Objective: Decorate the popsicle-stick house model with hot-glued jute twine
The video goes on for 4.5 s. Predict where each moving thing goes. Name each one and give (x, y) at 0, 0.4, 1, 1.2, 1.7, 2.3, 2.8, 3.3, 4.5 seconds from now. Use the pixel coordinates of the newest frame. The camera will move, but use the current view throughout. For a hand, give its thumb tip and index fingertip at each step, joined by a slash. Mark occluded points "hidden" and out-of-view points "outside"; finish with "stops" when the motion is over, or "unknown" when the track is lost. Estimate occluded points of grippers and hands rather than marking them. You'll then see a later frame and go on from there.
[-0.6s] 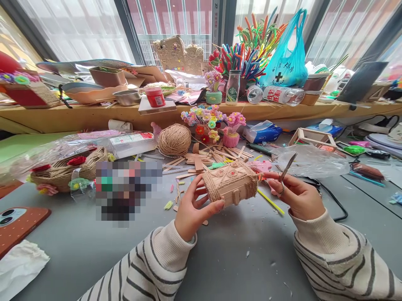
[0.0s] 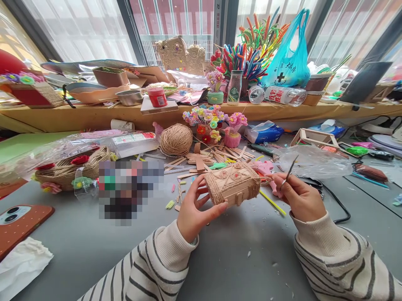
twine-wrapped popsicle-stick house model: (232, 183) (224, 177) (231, 182) (231, 182) (232, 183) (233, 183) (233, 184) (233, 184) (215, 171)
small silver scissors: (288, 176) (279, 203) (274, 214) (276, 213) (285, 208) (287, 210) (290, 211) (292, 209) (253, 208)
left hand: (225, 203)/(209, 176) (223, 202)/(201, 172) (228, 211)/(209, 174) (227, 211)/(208, 175) (227, 211)/(210, 175) (227, 211)/(210, 176) (228, 213)/(210, 176) (228, 212)/(210, 176) (215, 191)/(195, 170)
right hand: (277, 177)/(268, 177) (301, 210)/(280, 239) (285, 222)/(290, 252) (283, 215)/(297, 251) (292, 206)/(322, 245) (284, 213)/(327, 249) (293, 204)/(328, 250) (292, 206)/(328, 247) (245, 215)/(266, 228)

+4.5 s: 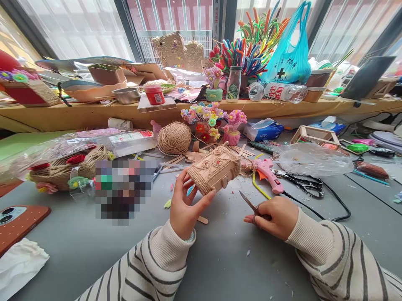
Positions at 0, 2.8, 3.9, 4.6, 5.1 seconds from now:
twine-wrapped popsicle-stick house model: (214, 170) (214, 173) (230, 182) stops
short piece of jute twine: hidden hidden (261, 173) (261, 175) (277, 164)
left hand: (213, 190)/(193, 169) (211, 195)/(190, 170) (224, 204)/(206, 173) (227, 207)/(208, 174) (222, 203)/(206, 172)

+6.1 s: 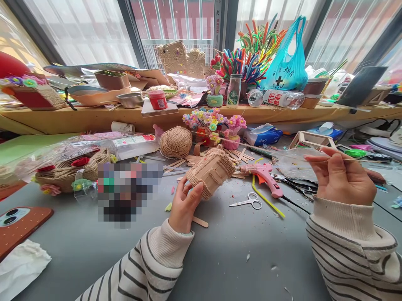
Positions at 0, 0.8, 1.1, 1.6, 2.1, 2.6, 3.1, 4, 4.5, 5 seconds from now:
twine-wrapped popsicle-stick house model: (211, 172) (235, 190) (237, 192) (236, 195) (234, 197) (235, 197) (235, 197) (229, 189) stops
short piece of jute twine: (308, 145) (320, 155) (250, 202) (240, 203) (237, 203) (237, 204) (238, 203) (240, 195) stops
left hand: (202, 181)/(193, 169) (227, 210)/(211, 178) (230, 213)/(215, 181) (232, 215)/(216, 183) (231, 215)/(217, 185) (233, 208)/(218, 186) (233, 201)/(218, 186) (223, 199)/(208, 183) (223, 201)/(208, 183) (224, 203)/(207, 183)
right hand: (334, 153)/(325, 149) (315, 163)/(315, 164) (265, 201)/(257, 199) (251, 206)/(242, 203) (247, 204)/(240, 202) (248, 204)/(240, 203) (247, 205)/(242, 203) (258, 193)/(258, 193) stops

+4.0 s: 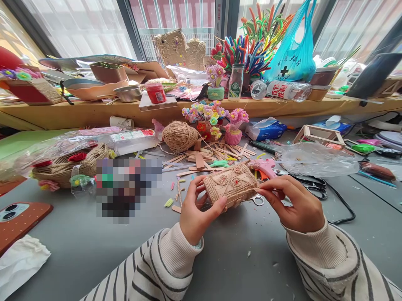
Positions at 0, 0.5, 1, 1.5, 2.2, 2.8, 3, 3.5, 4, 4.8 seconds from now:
twine-wrapped popsicle-stick house model: (231, 186) (230, 185) (230, 184) (228, 184) (228, 184) (228, 184) (229, 184) (227, 182) (206, 168) (199, 163)
short piece of jute twine: (242, 192) (242, 192) (241, 193) (240, 193) (240, 193) (240, 193) (240, 193) (243, 193) (286, 161) (242, 188)
left hand: (224, 196)/(208, 179) (224, 198)/(208, 179) (224, 200)/(207, 179) (223, 199)/(207, 179) (223, 201)/(206, 178) (222, 200)/(206, 178) (222, 198)/(206, 178) (218, 192)/(205, 177) (179, 171)/(198, 165) (175, 170)/(197, 166)
right hand: (261, 190)/(261, 190) (260, 189)/(262, 189) (258, 188)/(263, 191) (259, 188)/(262, 189) (259, 188)/(261, 189) (259, 189)/(261, 189) (256, 193)/(261, 191) (267, 193)/(266, 193) (294, 169)/(283, 171) (249, 192)/(248, 194)

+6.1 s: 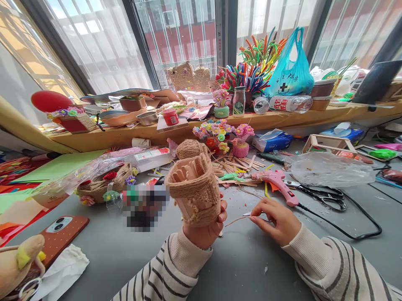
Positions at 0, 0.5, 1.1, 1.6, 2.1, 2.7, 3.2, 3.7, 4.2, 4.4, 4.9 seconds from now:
twine-wrapped popsicle-stick house model: (194, 191) (218, 183) (223, 182) (219, 179) (222, 180) (221, 179) (226, 182) (228, 183) (236, 189) stops
short piece of jute twine: (237, 220) (235, 224) (235, 225) (235, 225) (235, 226) (235, 232) (233, 234) (233, 234) (240, 230) (235, 233) (233, 233)
left hand: (206, 199)/(219, 195) (189, 188)/(212, 178) (198, 193)/(220, 180) (198, 190)/(228, 188) (200, 193)/(224, 184) (206, 197)/(224, 186) (215, 198)/(222, 182) (230, 206)/(210, 182) (240, 218)/(215, 190) (231, 210)/(216, 185) (215, 197)/(220, 185)
right hand: (251, 215)/(252, 220) (247, 220)/(250, 226) (247, 222)/(250, 228) (248, 222)/(250, 228) (248, 222)/(250, 228) (249, 228)/(250, 232) (248, 228)/(249, 232) (248, 228)/(248, 232) (249, 226)/(249, 230) (249, 226)/(249, 231) (248, 227)/(250, 227)

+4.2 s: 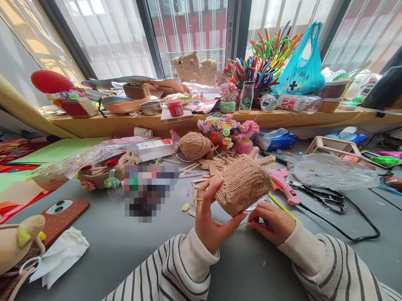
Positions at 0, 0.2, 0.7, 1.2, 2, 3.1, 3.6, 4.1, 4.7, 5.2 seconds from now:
twine-wrapped popsicle-stick house model: (243, 183) (241, 182) (238, 183) (244, 188) (253, 194) (237, 183) (226, 176) (224, 175) stops
short piece of jute twine: (242, 224) (236, 226) (235, 226) (252, 227) stops
pink hot glue gun: (281, 180) (281, 180) (281, 180) (281, 180) (281, 180) (279, 177) (278, 177) (289, 166) (292, 172) (293, 173)
left hand: (245, 211)/(220, 182) (237, 203)/(221, 178) (221, 189)/(224, 179) (232, 197)/(228, 181) (249, 225)/(235, 184) (226, 191)/(221, 181) (212, 183)/(212, 175) stops
right hand: (250, 221)/(249, 225) (250, 221)/(249, 225) (249, 221)/(251, 222) (282, 197)/(274, 187) (282, 198)/(279, 197) (274, 187)/(280, 183) (283, 188)/(286, 185) (288, 184)/(291, 178) (285, 184)/(282, 188) (286, 188)/(283, 181)

